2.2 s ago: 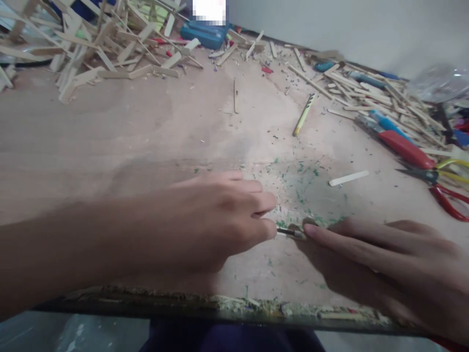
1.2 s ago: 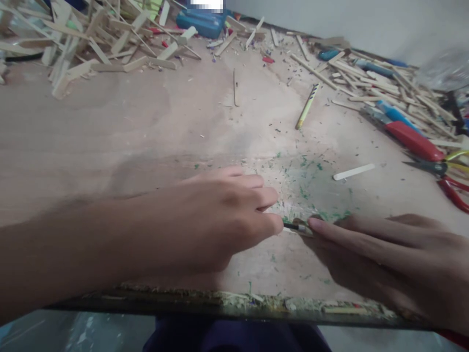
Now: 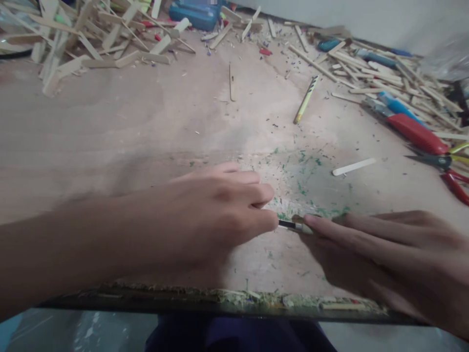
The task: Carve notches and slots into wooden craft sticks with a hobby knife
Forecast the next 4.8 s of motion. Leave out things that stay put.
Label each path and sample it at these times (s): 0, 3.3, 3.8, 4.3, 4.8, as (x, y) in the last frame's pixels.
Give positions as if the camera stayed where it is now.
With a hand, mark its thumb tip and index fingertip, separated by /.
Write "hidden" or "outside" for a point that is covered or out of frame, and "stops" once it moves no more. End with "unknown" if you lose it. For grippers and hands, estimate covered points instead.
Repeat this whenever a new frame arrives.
hobby knife with pale handle: (303, 229) hidden hidden (320, 213) (308, 204)
notched wooden craft stick: (283, 226) (294, 213) (288, 208) (278, 204) (273, 204)
left hand: (246, 210)/(249, 238) (277, 214)/(253, 237) (263, 191)/(262, 208) (266, 189)/(257, 215) (249, 189)/(250, 218)

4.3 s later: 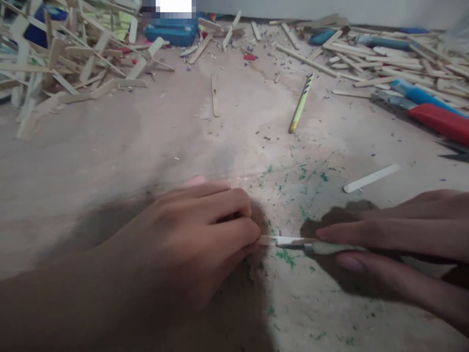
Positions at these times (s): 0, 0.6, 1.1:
hobby knife with pale handle: (331, 249) (313, 241) (313, 239)
left hand: (257, 224)/(251, 253) (238, 223)/(243, 256) (243, 219)/(240, 252)
right hand: (342, 265)/(321, 236) (335, 250)/(284, 229) (343, 246)/(295, 235)

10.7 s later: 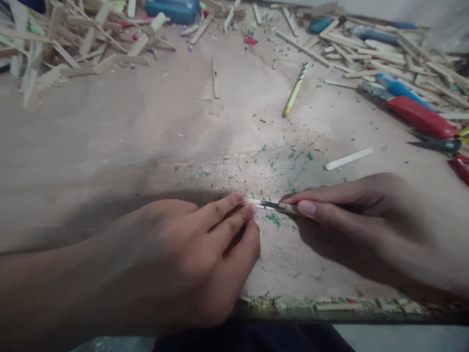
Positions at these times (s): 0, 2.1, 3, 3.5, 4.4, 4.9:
left hand: (226, 242)/(259, 225) (237, 191)/(233, 208) (237, 190)/(230, 208) (241, 193)/(228, 208) (238, 191)/(230, 209) (238, 189)/(232, 210)

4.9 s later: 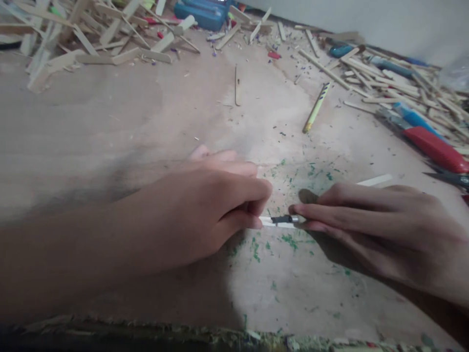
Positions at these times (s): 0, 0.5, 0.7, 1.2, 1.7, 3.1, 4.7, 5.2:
hobby knife with pale handle: (299, 220) (303, 226) (304, 228) (305, 223) hidden hidden hidden (407, 193)
notched wooden craft stick: (267, 222) (268, 222) (267, 222) (268, 222) (281, 219) (293, 168) (295, 216) (298, 233)
left hand: (250, 204)/(243, 228) (245, 207)/(238, 229) (244, 201)/(239, 229) (256, 212)/(243, 227) (253, 203)/(240, 222) (288, 170)/(254, 207) (297, 184)/(319, 214) (391, 199)/(357, 177)
right hand: (310, 223)/(287, 217) (304, 227)/(308, 253) (298, 229)/(332, 273) (318, 224)/(292, 217) unknown

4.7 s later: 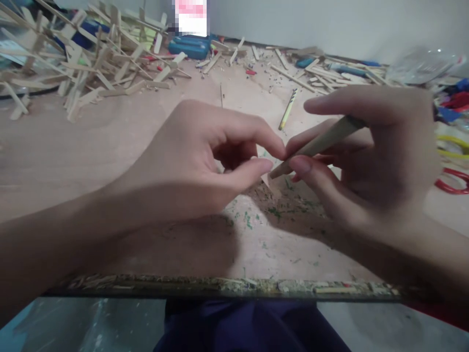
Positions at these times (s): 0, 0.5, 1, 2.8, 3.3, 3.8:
hobby knife with pale handle: (322, 143) (320, 152) (327, 124) hidden (324, 110) hidden
notched wooden craft stick: (267, 181) (270, 192) (248, 156) (249, 166) (248, 159) (239, 164)
left hand: (265, 159)/(280, 176) (315, 157)/(302, 150) (270, 145)/(275, 154) (254, 151)/(247, 167) (269, 147)/(265, 148) (261, 155)/(265, 153)
right hand: (287, 173)/(302, 101) (280, 171)/(325, 118) unknown

